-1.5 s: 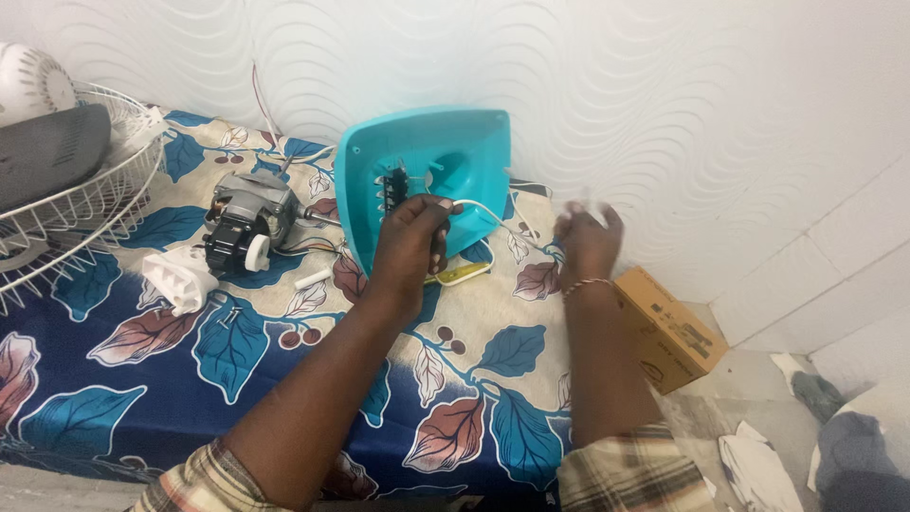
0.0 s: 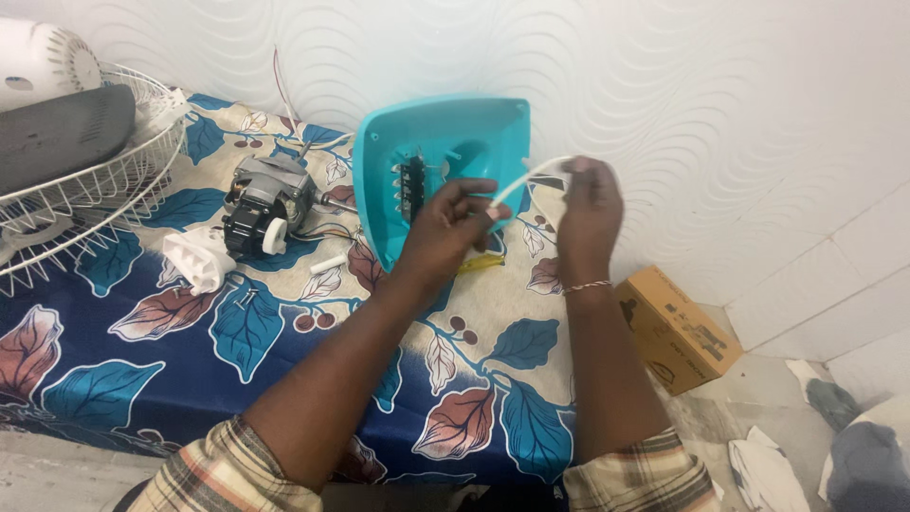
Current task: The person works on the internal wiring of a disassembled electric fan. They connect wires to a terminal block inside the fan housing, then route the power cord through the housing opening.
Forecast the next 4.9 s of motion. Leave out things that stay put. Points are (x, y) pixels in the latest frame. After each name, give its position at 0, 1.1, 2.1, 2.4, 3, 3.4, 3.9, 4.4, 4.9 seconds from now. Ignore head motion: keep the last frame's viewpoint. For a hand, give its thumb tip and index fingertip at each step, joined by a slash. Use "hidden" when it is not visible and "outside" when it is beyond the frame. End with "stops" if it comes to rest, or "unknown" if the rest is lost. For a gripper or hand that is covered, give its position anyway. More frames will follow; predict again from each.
white power cord: (537, 169) (577, 264) (559, 259) (548, 252) (550, 279) (552, 280) (539, 308) (540, 303) (535, 293)
left hand: (499, 216)/(495, 194) (525, 275)/(549, 276) (534, 270)/(539, 244) (531, 273)/(527, 259) (509, 216)/(505, 255) (534, 254)/(525, 240) (525, 310)/(522, 304) (525, 293)/(523, 289) (488, 193)/(509, 192)
right hand: (580, 162)/(564, 167) (531, 216)/(543, 193) (614, 195)/(612, 180) (564, 199)/(554, 201) (559, 211)/(558, 184) (570, 188)/(573, 174) (575, 216)/(582, 192) (593, 191)/(593, 191) (544, 212)/(529, 213)

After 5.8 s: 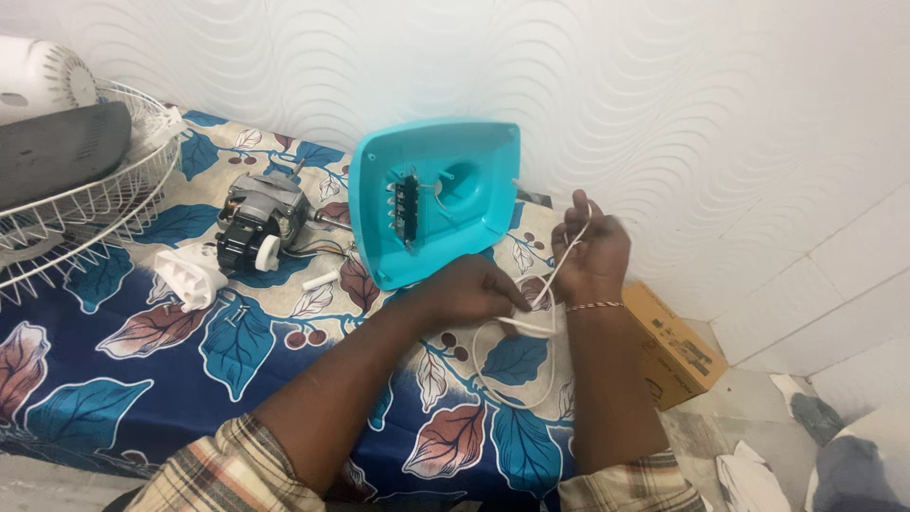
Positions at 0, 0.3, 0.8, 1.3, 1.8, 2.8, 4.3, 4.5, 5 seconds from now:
white power cord: (540, 299) (546, 300) (508, 306) (502, 307) (504, 315) (487, 306) stops
left hand: (510, 308)/(525, 306) (525, 288)/(516, 301) (470, 211)/(483, 207) (499, 263)/(505, 259) (490, 282)/(510, 266) (470, 211)/(473, 227) (501, 231)/(481, 242) (489, 224)/(473, 232) (443, 211)/(452, 189)
right hand: (590, 221)/(585, 201) (590, 205)/(595, 185) (519, 237)/(502, 244) (504, 199)/(498, 188) (523, 195)/(510, 200) (498, 197)/(492, 198) (469, 204)/(462, 172) (467, 203)/(456, 180) (464, 195)/(483, 172)

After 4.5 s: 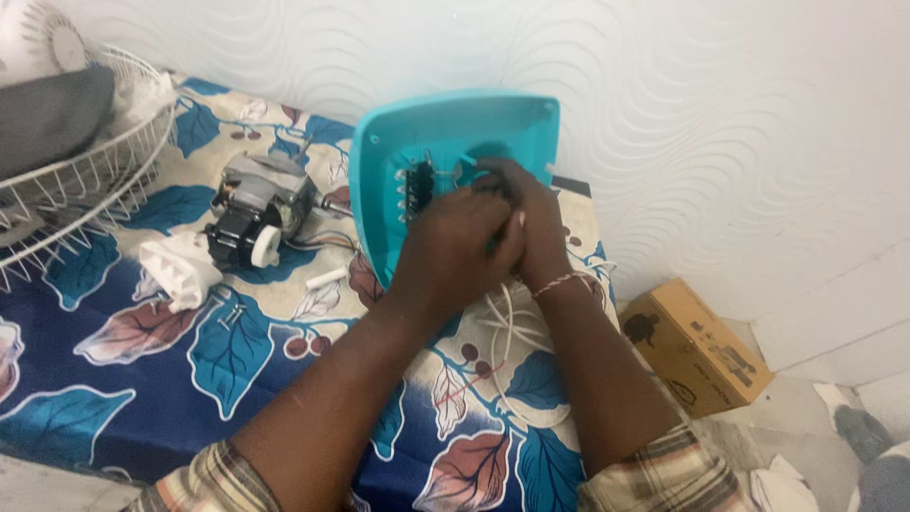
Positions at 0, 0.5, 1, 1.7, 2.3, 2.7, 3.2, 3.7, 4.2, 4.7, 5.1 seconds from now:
white power cord: (508, 317) (512, 316) (515, 316) (507, 369) (508, 392) (506, 350) (515, 316) (506, 328) (509, 331) (496, 321) (492, 324)
thin white switch wire: (452, 174) (468, 174) (473, 174) (468, 175) (466, 181) (474, 190) (471, 189) (462, 190) (466, 194) (472, 196) (451, 195)
left hand: (521, 220)/(501, 229) (466, 203)/(477, 176) (472, 195)/(473, 187) (470, 196)/(470, 184) (467, 196)/(470, 179) (470, 196)/(472, 184) (466, 191)/(467, 178) (459, 197)/(461, 179) (464, 204)/(465, 193) (467, 207)/(462, 200) (467, 212)/(461, 206)
right hand: (493, 192)/(481, 165) (490, 183)/(513, 156) (517, 171)/(529, 147) (464, 390)/(450, 346) (472, 404)/(463, 367) (460, 335)/(452, 328) (494, 215)/(503, 210) (480, 238)/(470, 228) (465, 261)/(472, 250) (493, 203)/(500, 177) (481, 203)/(479, 183)

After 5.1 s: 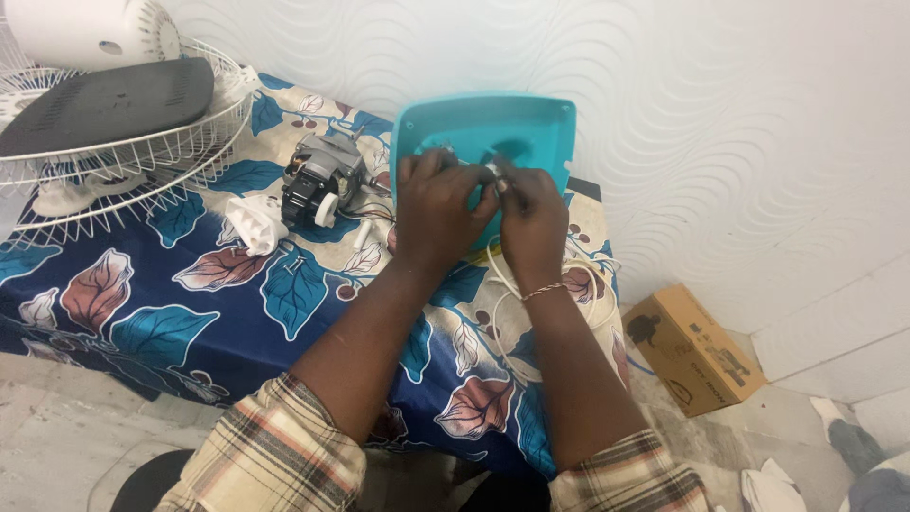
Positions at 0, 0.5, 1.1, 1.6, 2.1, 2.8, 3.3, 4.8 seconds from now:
right hand: (501, 182)/(501, 165) (499, 190)/(510, 163) (501, 184)/(506, 180) (510, 177)/(513, 174) (504, 181)/(509, 176) (498, 195)/(507, 191) (539, 178)/(534, 178) (493, 187)/(514, 178)

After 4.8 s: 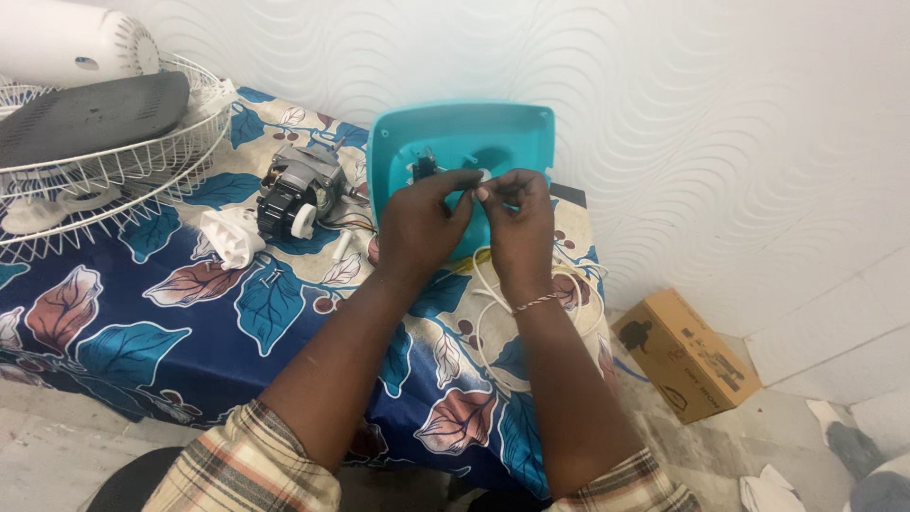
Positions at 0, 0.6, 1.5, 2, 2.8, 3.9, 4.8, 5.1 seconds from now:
right hand: (479, 191)/(500, 183) (479, 192)/(505, 183) (487, 190)/(506, 181) (488, 193)/(508, 173) (495, 183)/(505, 167) (486, 180)/(504, 166) (491, 182)/(479, 204) (486, 192)/(483, 198)

